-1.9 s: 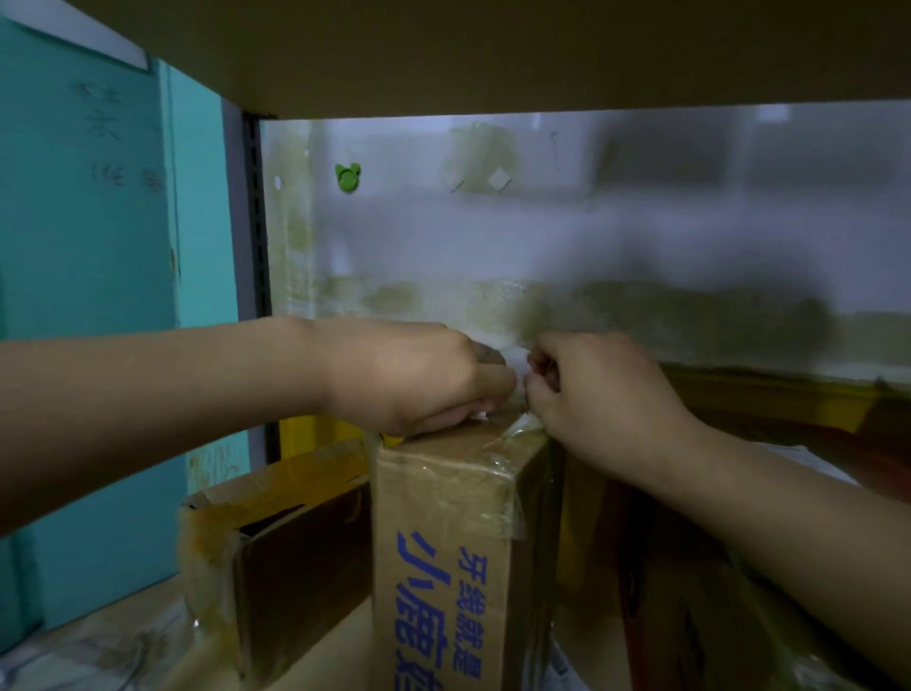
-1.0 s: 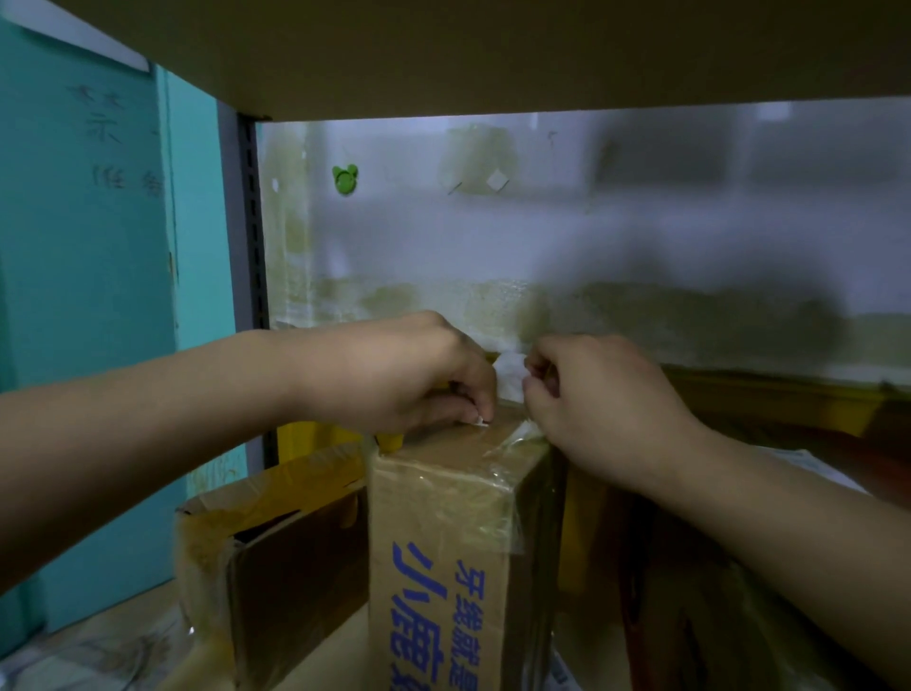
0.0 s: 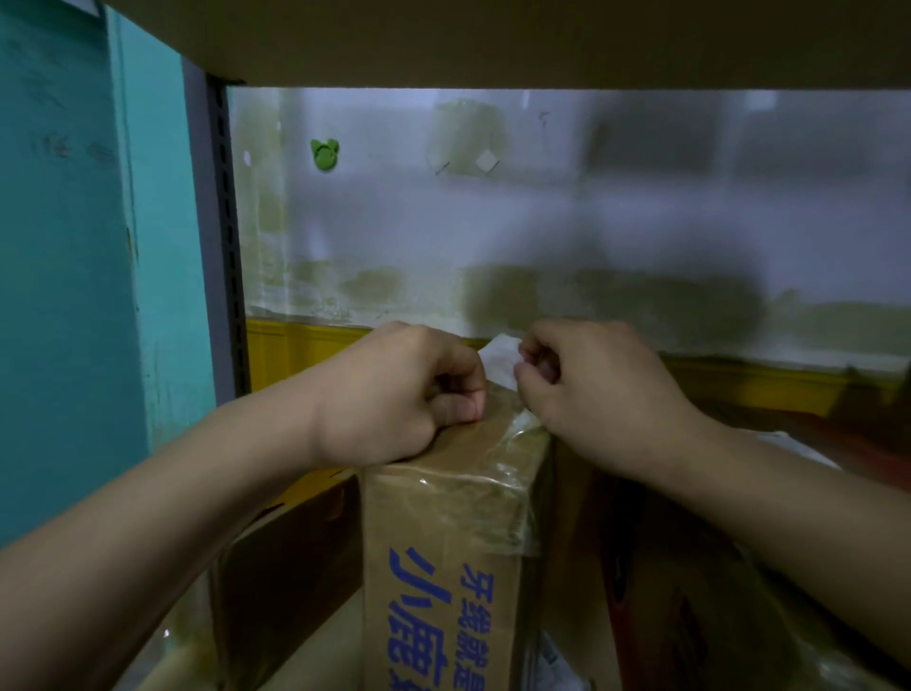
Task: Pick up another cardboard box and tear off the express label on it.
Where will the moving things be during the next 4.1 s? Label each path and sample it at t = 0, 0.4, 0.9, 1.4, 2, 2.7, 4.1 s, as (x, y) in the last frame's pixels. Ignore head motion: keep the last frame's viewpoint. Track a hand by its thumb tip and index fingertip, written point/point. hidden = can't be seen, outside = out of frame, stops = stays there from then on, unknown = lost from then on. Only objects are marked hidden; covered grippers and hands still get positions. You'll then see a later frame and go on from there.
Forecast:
narrow cardboard box with blue Chinese lettering: (453, 556) (455, 554) (462, 551) (466, 544) (466, 543) (474, 571) (497, 594)
left hand: (483, 406)/(483, 415) (477, 405)/(480, 419) (459, 396)/(492, 403) (439, 405)/(486, 416) (451, 399)/(483, 404) (446, 403)/(462, 418) (483, 388)/(457, 405)

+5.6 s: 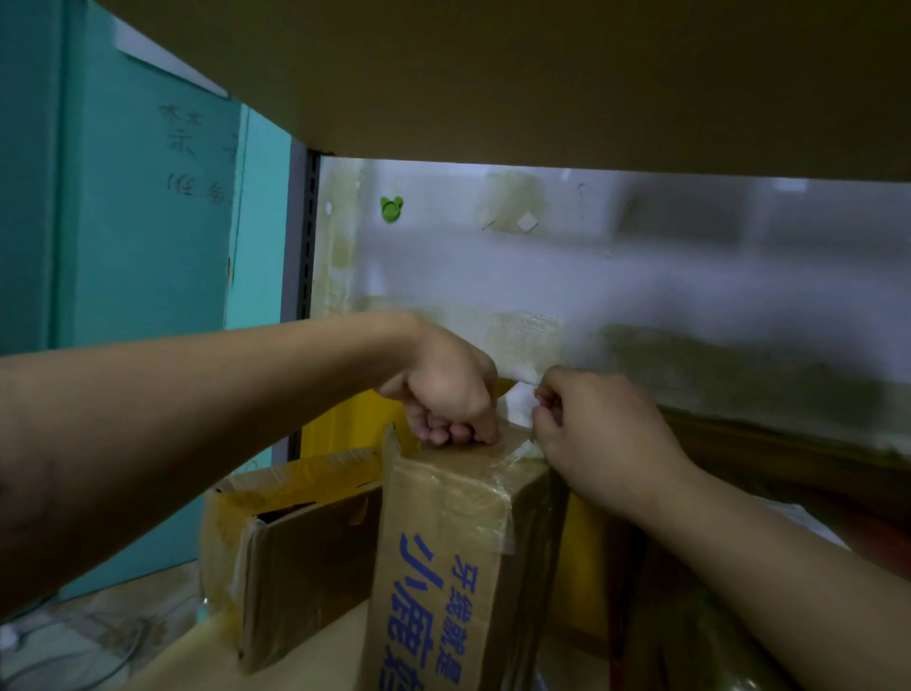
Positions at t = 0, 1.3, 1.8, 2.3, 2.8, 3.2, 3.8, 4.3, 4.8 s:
narrow cardboard box with blue Chinese lettering: (461, 567) (475, 598) (432, 596) (432, 596) (432, 596) outside outside outside (418, 590)
small white label scrap: (520, 403) (522, 386) (526, 383) (534, 312) (566, 374) (562, 450) (522, 550) (486, 619) outside
left hand: (492, 433)/(477, 434) (466, 402)/(449, 402) (486, 366)/(482, 394) (538, 261)/(522, 330) (552, 369)/(539, 387) (553, 428)/(531, 453) (512, 535)/(487, 547) (468, 607)/(450, 613) outside
right hand: (533, 389)/(532, 393) (536, 379)/(541, 378) (540, 379)/(546, 384) (544, 318)/(541, 324) (636, 485)/(611, 465) outside/(566, 574) outside outside outside

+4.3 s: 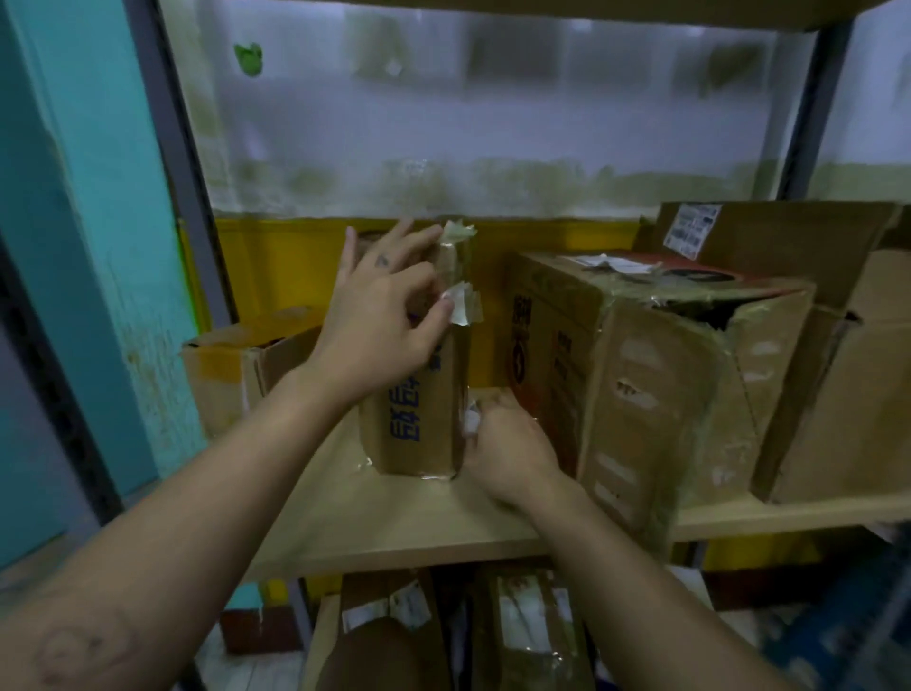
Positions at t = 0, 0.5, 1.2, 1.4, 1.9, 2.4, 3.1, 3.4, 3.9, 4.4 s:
narrow cardboard box with blue Chinese lettering: (416, 385) (403, 337) (400, 331) (401, 333) (347, 330) (397, 343) stops
small white label scrap: (460, 303) (452, 439) (441, 432) (450, 451) (447, 441) (471, 459) (477, 463) (457, 476) (463, 453) (449, 422)
white express label with barcodes: (471, 420) (479, 414) (472, 420) (470, 430) (470, 345) (482, 450) (505, 482) (488, 485) (488, 459) (480, 430)
left hand: (450, 299)/(438, 312) (441, 439)/(435, 447) (431, 432)/(423, 450) (440, 444)/(432, 460) (437, 438)/(429, 456) (468, 455)/(462, 467) (478, 489)/(473, 495) (456, 475)/(451, 484) (477, 468)/(477, 479) (455, 440)/(465, 450)
right hand: (467, 441)/(470, 405) (463, 451)/(465, 428) (489, 406)/(488, 393) (488, 398)/(473, 379) (489, 326)/(476, 310) (485, 467)/(496, 427) (543, 472)/(541, 448) (483, 475)/(487, 455) (501, 444)/(503, 445) (469, 443)/(489, 399)

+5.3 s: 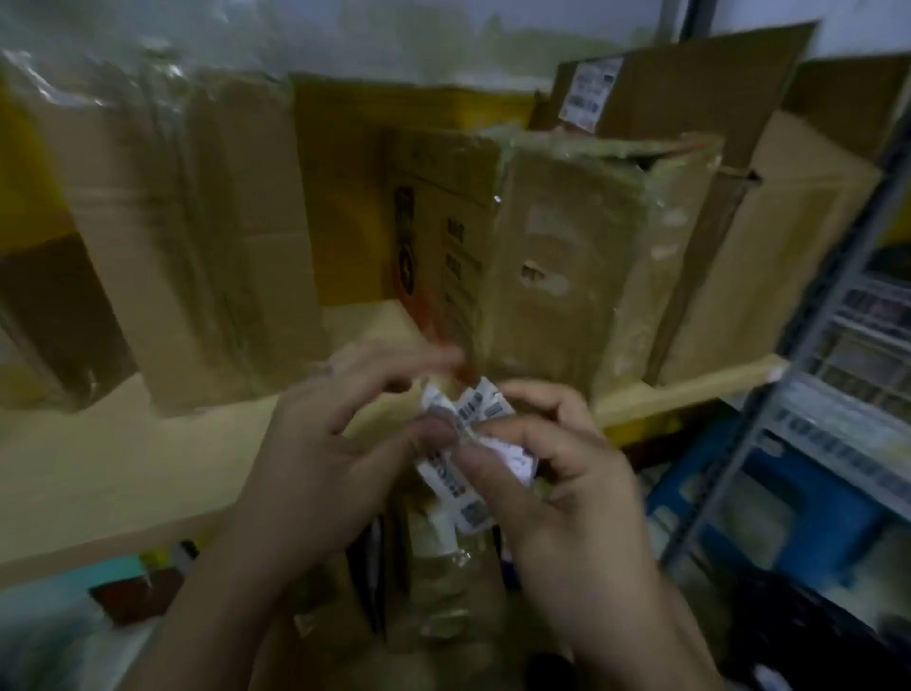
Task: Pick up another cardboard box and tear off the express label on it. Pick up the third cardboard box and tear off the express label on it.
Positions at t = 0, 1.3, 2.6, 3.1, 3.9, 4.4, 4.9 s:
narrow cardboard box with blue Chinese lettering: (192, 235) (192, 235) (192, 235) (214, 248) (242, 267) (257, 301) (221, 302)
white express label with barcodes: (474, 453) outside hidden hidden hidden hidden hidden
left hand: (460, 423)/(464, 345) (826, 615)/(802, 572) (188, 235)/(155, 161) (137, 93)/outside (253, 335)/(153, 234) (259, 374)/(214, 305) (171, 331)/(173, 344)
right hand: (452, 452)/(446, 445) outside (280, 277)/(269, 135) (205, 110)/(318, 93) (273, 287)/(321, 227) (268, 339)/(329, 262) (234, 355)/(308, 254)

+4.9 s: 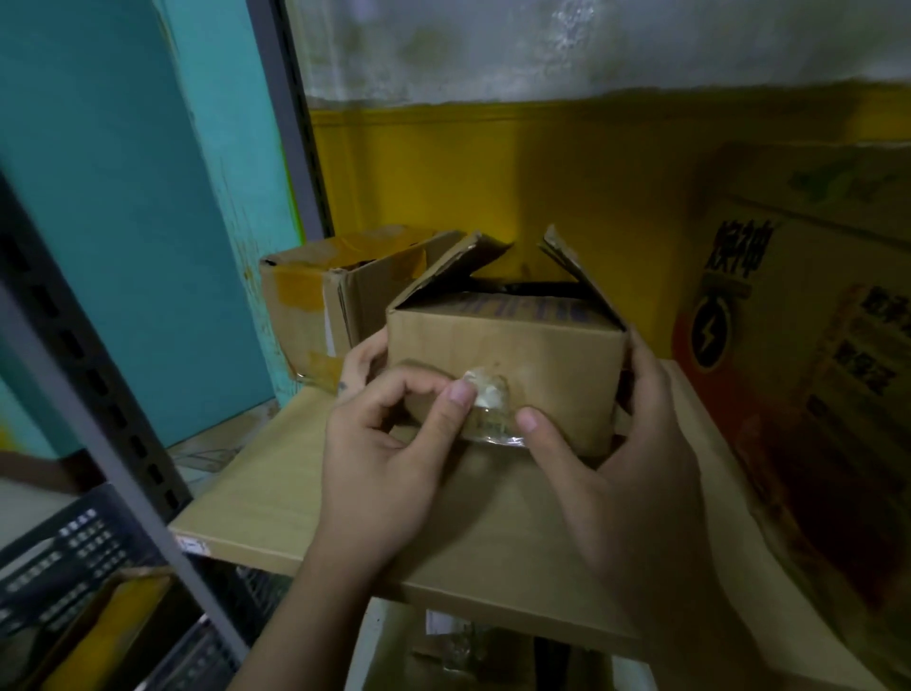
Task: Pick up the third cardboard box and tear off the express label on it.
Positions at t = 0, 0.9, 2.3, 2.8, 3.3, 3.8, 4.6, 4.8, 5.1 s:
narrow cardboard box with blue Chinese lettering: (507, 349) (514, 362) (517, 344) (519, 344) (543, 341) (531, 348) (547, 365) (556, 373) (549, 361)
left hand: (468, 387)/(464, 399) (498, 410)/(484, 417) (481, 397)/(443, 410) (489, 415)/(484, 444) (489, 435)/(484, 444) (469, 446)/(454, 447) (520, 386)/(489, 297) (467, 342)/(470, 322) (478, 371)/(491, 338)
right hand: (516, 423)/(624, 315) (547, 409)/(607, 337) (561, 392)/(622, 336) (558, 391)/(620, 334) (510, 432)/(509, 404) (536, 420)/(543, 391) (579, 390)/(588, 333) (656, 363)/(652, 339) (579, 379)/(596, 337)

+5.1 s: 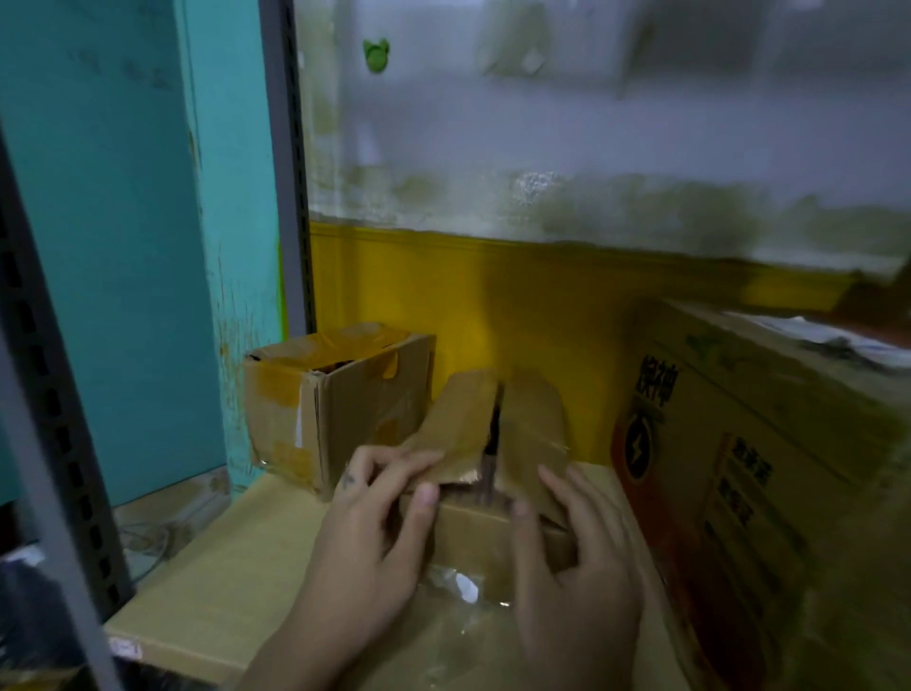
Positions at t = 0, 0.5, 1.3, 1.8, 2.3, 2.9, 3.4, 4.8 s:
narrow cardboard box with blue Chinese lettering: (491, 477) (505, 474) (473, 435) (501, 458) (519, 456) (517, 460) (508, 465) (516, 465)
left hand: (430, 483)/(445, 450) (554, 537)/(524, 440) (421, 471)/(433, 460) (447, 508)/(464, 488) (467, 560)/(458, 513) (461, 546)/(443, 546) (451, 545)/(423, 557) (482, 573)/(458, 550)
right hand: (515, 497)/(530, 459) (530, 518)/(518, 485) (448, 552)/(496, 458) (440, 533)/(566, 436) (466, 539)/(575, 449) (463, 532)/(571, 446) (460, 531)/(568, 447) (452, 535)/(567, 448)

